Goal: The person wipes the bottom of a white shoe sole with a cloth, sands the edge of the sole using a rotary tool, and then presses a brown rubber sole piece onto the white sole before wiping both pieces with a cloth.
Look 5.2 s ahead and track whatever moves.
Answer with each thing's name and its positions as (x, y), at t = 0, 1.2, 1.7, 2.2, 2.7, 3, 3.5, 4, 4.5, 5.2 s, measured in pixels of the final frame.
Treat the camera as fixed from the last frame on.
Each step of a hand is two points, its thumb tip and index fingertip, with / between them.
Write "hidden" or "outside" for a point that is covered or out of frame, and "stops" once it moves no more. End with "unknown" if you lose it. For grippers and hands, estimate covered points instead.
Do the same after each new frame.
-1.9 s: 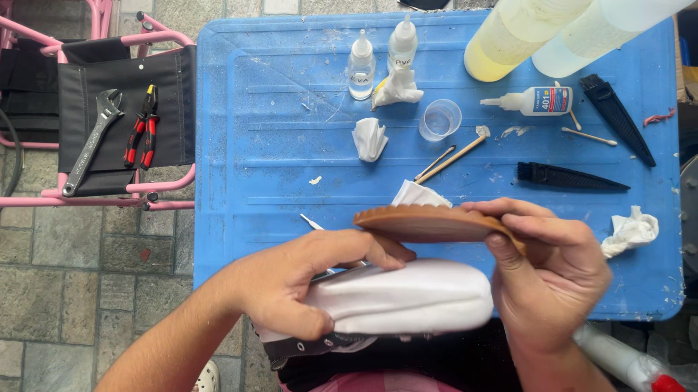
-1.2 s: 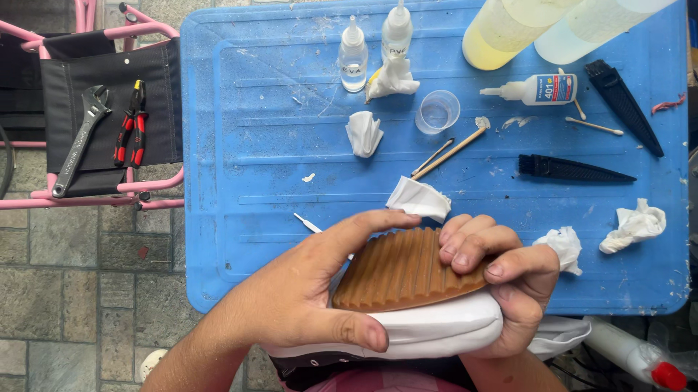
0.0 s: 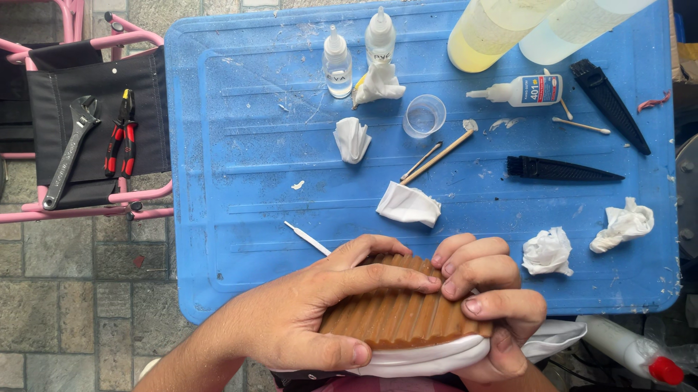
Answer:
black sneaker with white sole: (387, 354) (399, 367) (397, 370) (391, 362) (386, 360) (385, 362) (375, 357) (378, 357) stops
brown rubber sole piece: (400, 305) (401, 312) (402, 315) (401, 307) (398, 302) (402, 310) (407, 309) (412, 308) (411, 307) (420, 299)
left hand: (372, 368)/(425, 283) (359, 377)/(420, 302) (368, 387)/(423, 302) (370, 370)/(429, 293) (371, 365)/(429, 286) (375, 379)/(437, 287) (394, 363)/(425, 266) (397, 348)/(411, 259) (410, 385)/(410, 256) (426, 296)/(414, 229)
right hand: (501, 338)/(474, 307) outside/(493, 333) (500, 387)/(484, 339) (516, 339)/(473, 332) (495, 336)/(472, 328) (495, 338)/(474, 329) (501, 327)/(460, 323) (535, 332)/(473, 314) (536, 347)/(471, 310) (536, 320)/(479, 298)

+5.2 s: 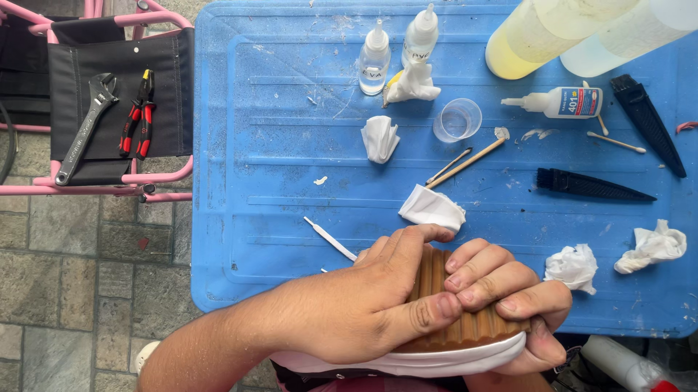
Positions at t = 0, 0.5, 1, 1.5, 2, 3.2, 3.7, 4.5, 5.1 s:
black sneaker with white sole: (398, 357) (409, 355) (428, 358) (426, 360) (412, 325) (448, 347) (453, 346) (453, 349) (455, 353)
brown rubber sole piece: (442, 305) (437, 309) (428, 318) (424, 316) (412, 275) (424, 303) (424, 308) (420, 322) (420, 327)
left hand: (455, 304)/(437, 232) (420, 391)/(450, 240) (400, 387)/(456, 255) (397, 383)/(447, 287) (437, 348)/(414, 222) outside/(414, 279) outside/(415, 284) outside/(416, 295) outside/(414, 301)
right hand: (562, 336)/(504, 309) (540, 331)/(492, 309) (536, 365)/(470, 321) (484, 371)/(462, 318) (474, 260)/(434, 237) (450, 282)/(436, 240) (436, 335)/(437, 247) (425, 363)/(435, 270) (421, 370)/(437, 278)

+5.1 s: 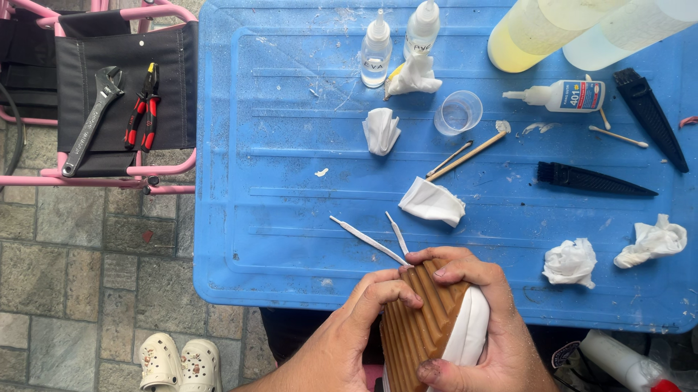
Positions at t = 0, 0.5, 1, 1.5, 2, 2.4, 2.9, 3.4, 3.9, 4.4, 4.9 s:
black sneaker with white sole: (456, 348) (452, 349) (445, 356) (455, 348) (425, 329) (429, 309) (432, 314) (412, 310) (401, 316) (386, 320) (383, 320)
brown rubber sole piece: (421, 322) (419, 328) (416, 334) (425, 324) (437, 269) (381, 236) (301, 201) (296, 196) stops
left hand: outside/(415, 296) (425, 375)/(386, 267) outside/(402, 269) (436, 361)/(393, 258) (447, 378)/(415, 255) (374, 306)/(382, 224) (301, 223)/(270, 193) (417, 293)/(402, 230) (422, 300)/(416, 240) (369, 208)/(360, 199) (389, 350)/(355, 266)
right hand: (421, 365)/(438, 274) (415, 370)/(429, 275) (431, 390)/(427, 278) (438, 368)/(449, 246) (485, 292)/(481, 202) (527, 256)/(486, 206) (480, 264)/(479, 217) (455, 262)/(450, 214) (448, 310)/(433, 235) (412, 322)/(432, 248) (448, 231)/(448, 205)

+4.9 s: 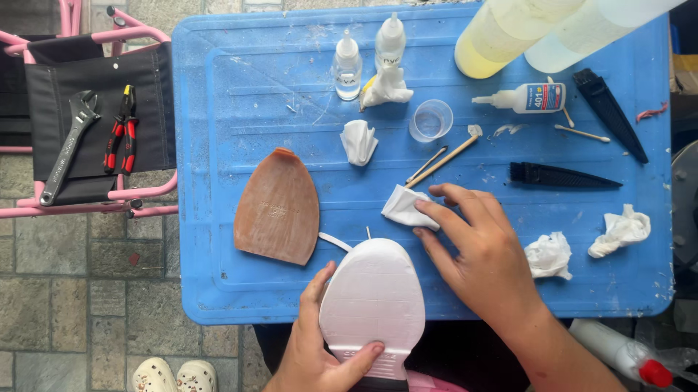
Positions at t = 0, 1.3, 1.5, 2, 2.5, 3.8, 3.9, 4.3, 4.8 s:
black sneaker with white sole: (371, 324) (380, 296) (384, 296) (384, 295) (393, 281) (391, 287) (391, 285) stops
folded white cloth: (411, 207) (453, 107) (444, 116) (445, 107) (386, 256) (424, 186) (427, 182) (440, 223) (411, 222)
left hand: (377, 353)/(341, 271) (378, 321)/(349, 240) (382, 324)/(350, 244) (381, 299)/(368, 242) (381, 306)/(374, 226) (375, 310)/(367, 228) (373, 309)/(366, 228) stops
right hand: (429, 233)/(428, 208) (457, 125)/(457, 101) (454, 129)/(449, 110) (459, 123)/(471, 105) (413, 273)/(410, 248) (414, 222)/(416, 203) (435, 194)/(439, 181) (444, 236)/(453, 220) (411, 264)/(403, 239)

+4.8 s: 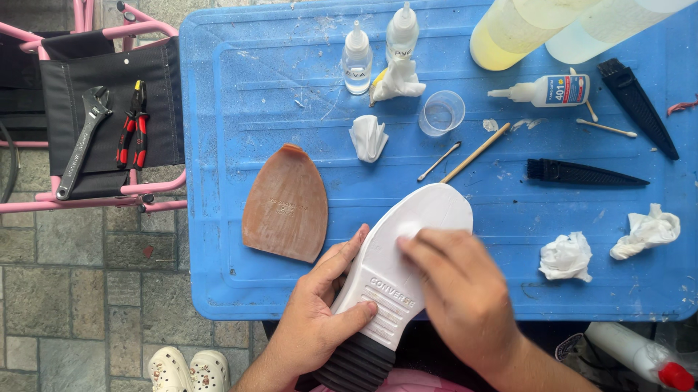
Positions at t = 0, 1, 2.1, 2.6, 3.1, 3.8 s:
black sneaker with white sole: (393, 285) (394, 286) (389, 348) (369, 327) (367, 303) (373, 301)
folded white cloth: (408, 232) (465, 211) (427, 261) (469, 253) (417, 236) hidden
left hand: (375, 309)/(367, 229) (372, 306)/(365, 229) (324, 375)/(347, 294) (319, 358)/(336, 272) (343, 333)/(337, 253) (349, 336)/(339, 256)
right hand: (416, 267)/(406, 242) (471, 222)/(476, 206) (452, 261)/(440, 253) (481, 254)/(474, 242) (423, 255)/(422, 235) (371, 283)/(364, 259)

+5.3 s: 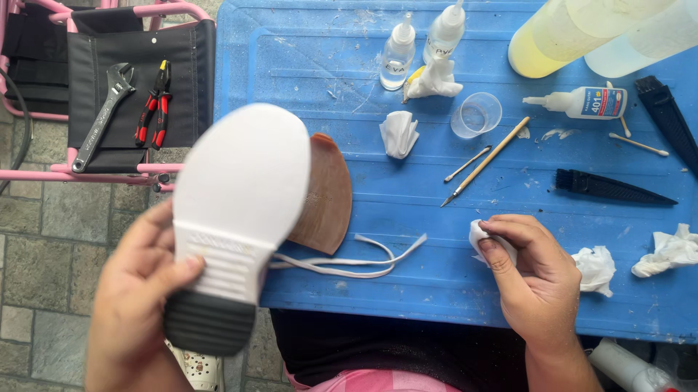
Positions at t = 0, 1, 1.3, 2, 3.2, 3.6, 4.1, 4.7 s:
black sneaker with white sole: (231, 223) (271, 122) stops
brown rubber sole piece: (323, 197) (323, 197) (323, 197) (374, 245) (425, 236) (419, 238) (422, 246) (422, 246)
folded white cloth: (485, 240) (469, 218) (480, 223) (490, 233) (392, 279) (389, 237) (414, 197) (417, 201)
left hand: (194, 262)/(194, 200) (242, 101)/(232, 70) (261, 153)/(236, 113) (384, 196)/(381, 183) (413, 181)/(414, 188) (415, 181)/(413, 192) (414, 182)/(413, 195) (399, 219)/(428, 179)
right hand: (484, 242)/(486, 223) (476, 231)/(470, 207) (491, 229)/(482, 213) (497, 243)/(498, 218) (427, 309)/(397, 277) (413, 272)/(392, 241) (427, 214)/(423, 193) (432, 217)/(426, 196)

